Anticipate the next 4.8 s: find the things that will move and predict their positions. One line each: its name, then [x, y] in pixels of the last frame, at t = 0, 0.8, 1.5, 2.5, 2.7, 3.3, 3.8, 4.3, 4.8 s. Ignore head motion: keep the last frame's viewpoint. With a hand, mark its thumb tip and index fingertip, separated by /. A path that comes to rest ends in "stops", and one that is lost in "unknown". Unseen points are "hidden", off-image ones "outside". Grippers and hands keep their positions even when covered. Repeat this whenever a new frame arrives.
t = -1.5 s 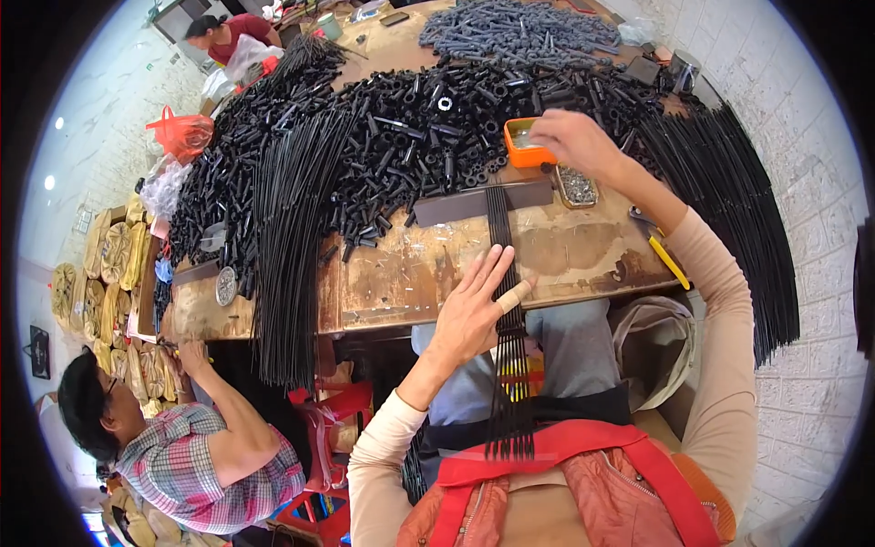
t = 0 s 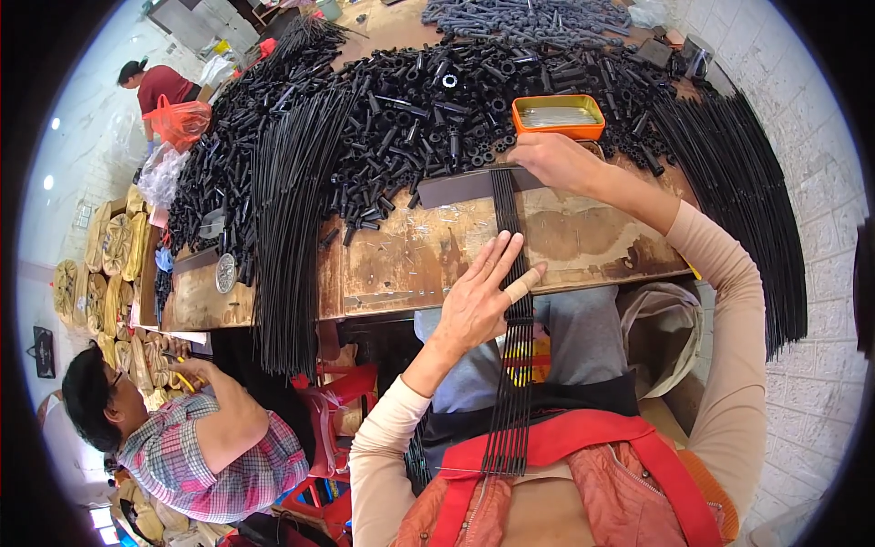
bundle of black umbrella ribs: [517, 315] [519, 314] [520, 313] [597, 279] [593, 266] [602, 343] [530, 298] stops
left hand: [497, 303]/[546, 264] [496, 305]/[546, 265] [498, 304]/[548, 264] [574, 305]/[590, 330] [558, 304]/[554, 316] [576, 301]/[577, 253] [529, 386]/[530, 371] [441, 183]/[444, 175] [416, 112]/[416, 97]
right hand: [522, 163]/[516, 160] [533, 159]/[529, 154] [533, 158]/[527, 152] [654, 137]/[568, 122] [765, 106]/[708, 58] [647, 132]/[608, 186] [532, 324]/[521, 336] [525, 298]/[521, 295] [523, 302]/[518, 296]

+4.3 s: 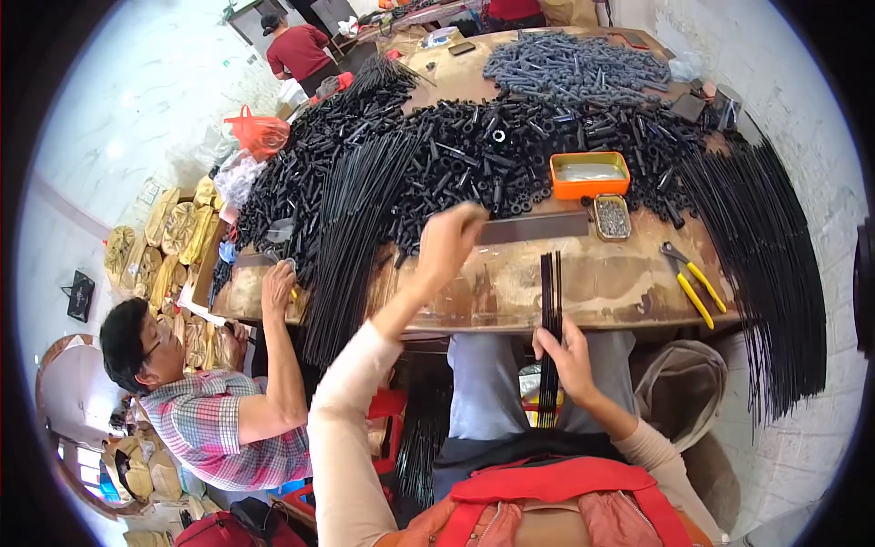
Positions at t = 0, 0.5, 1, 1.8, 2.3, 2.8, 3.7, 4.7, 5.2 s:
bundle of black umbrella ribs: [551, 335] [552, 330] [555, 333] [553, 337] [540, 433] [533, 435] stops
long black plastic umbrella runner: hidden hidden [435, 243] [399, 180] [563, 390] [452, 357] [461, 378] stops
short black plastic umbrella notch: hidden hidden hidden hidden [635, 413] [468, 330] [492, 354] stops
left hand: [482, 224]/[485, 218] [468, 161]/[468, 148] [436, 251]/[435, 235] [417, 178]/[406, 174] [593, 390]/[604, 371] [470, 336]/[475, 330] [484, 361]/[490, 342] [486, 364]/[484, 338] [490, 366]/[490, 352]
right hand: [542, 331]/[540, 329] [540, 335]/[537, 330] [546, 327]/[542, 324] [542, 321]/[540, 324] [528, 378]/[523, 376] [515, 403]/[514, 399] [522, 403]/[520, 401] unknown

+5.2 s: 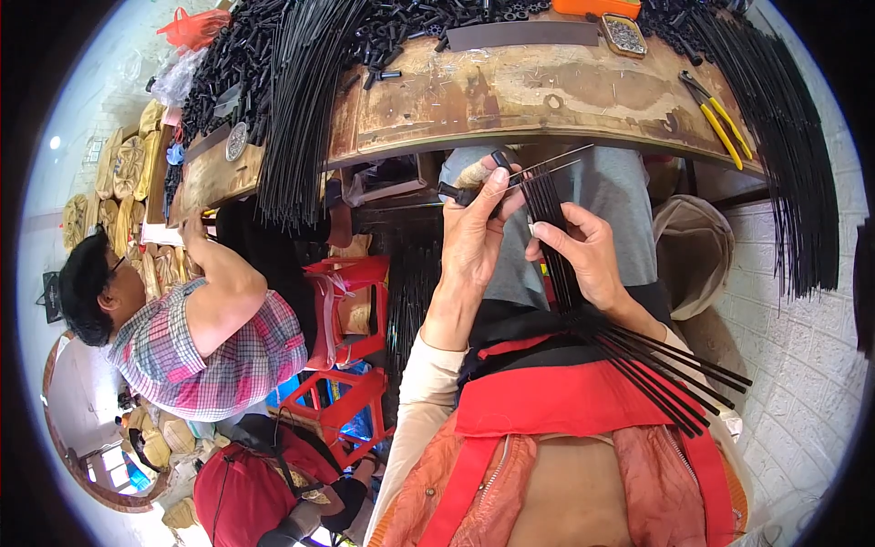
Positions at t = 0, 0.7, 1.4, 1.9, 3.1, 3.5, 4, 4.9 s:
long black plastic umbrella runner: [458, 194] [454, 195] [451, 196] [458, 200] [465, 186] [517, 146] [495, 139] [505, 141]
left hand: [498, 175]/[496, 161] [492, 175]/[493, 162] [497, 184]/[491, 178] [507, 187]/[488, 160] [456, 149]/[485, 127] [513, 141]/[545, 139] [511, 151]/[501, 133] [488, 145]/[500, 130]
right hand: [539, 227]/[535, 223] [534, 225]/[531, 217] [532, 226]/[531, 218] [537, 222]/[534, 212] [544, 216]/[528, 206] [546, 219]/[527, 200] [539, 216]/[521, 193] [539, 215]/[521, 189]

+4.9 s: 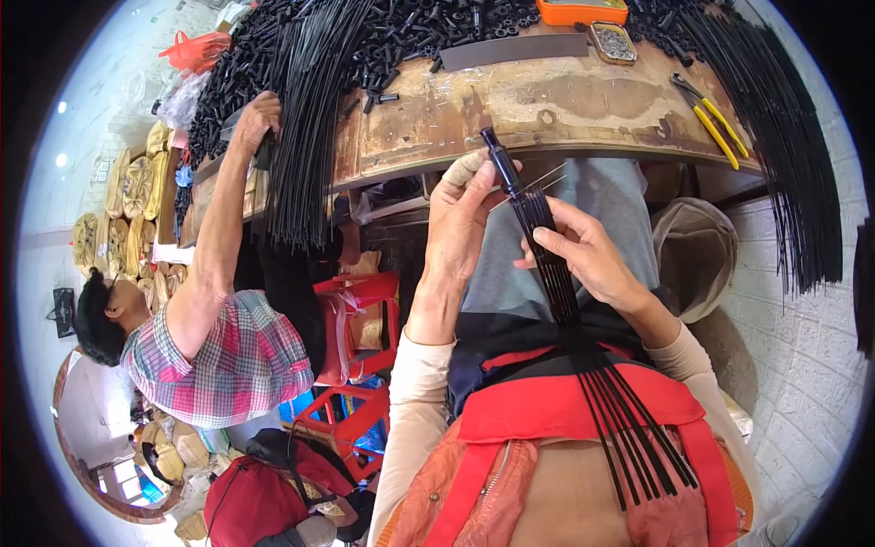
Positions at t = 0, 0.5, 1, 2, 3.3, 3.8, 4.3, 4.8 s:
bundle of black umbrella ribs: [558, 287] [558, 286] [558, 287] [561, 289] [521, 254] [516, 240] [519, 247] [511, 237]
long black plastic umbrella runner: [500, 160] [497, 158] [496, 156] [497, 169] [473, 149] [458, 149] [461, 158] [473, 128]
left hand: [484, 165]/[496, 150] [497, 170]/[496, 151] [505, 172]/[492, 148] [510, 205]/[480, 156] [487, 197]/[490, 166] [473, 194]/[475, 162] [478, 198]/[480, 160] [519, 185]/[503, 162]
right hand: [538, 231]/[520, 206] [537, 231]/[519, 205] [537, 230]/[520, 208] [538, 230]/[520, 208] [521, 221]/[511, 210] [513, 211]/[500, 209] [519, 224]/[506, 221] [516, 208]/[513, 195]

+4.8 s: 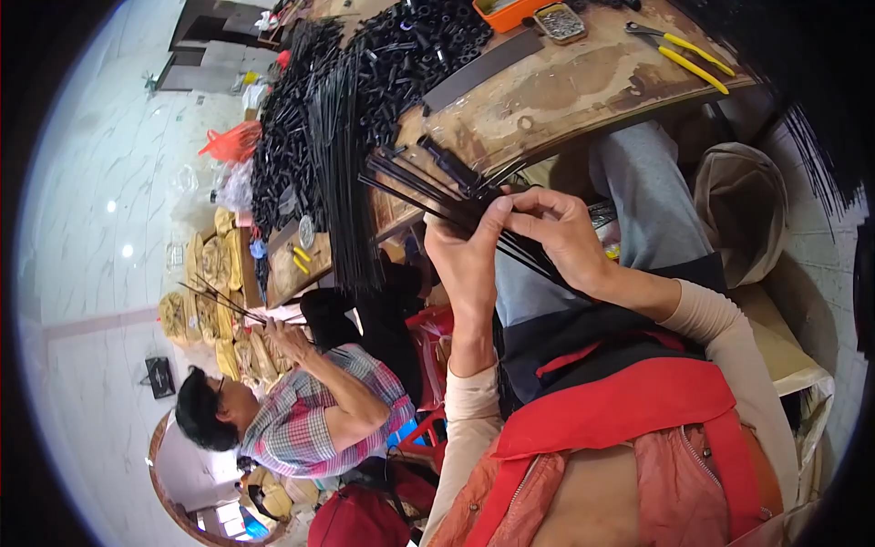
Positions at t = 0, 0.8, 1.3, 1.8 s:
long black plastic umbrella runner: [450, 164] [458, 176] stops
left hand: [500, 198]/[485, 182] [507, 204]/[500, 190] [514, 208]/[507, 199] [517, 203]/[517, 190]
right hand: [511, 217]/[507, 207] [516, 225]/[521, 207] [520, 228]/[516, 211] [525, 217]/[526, 217]

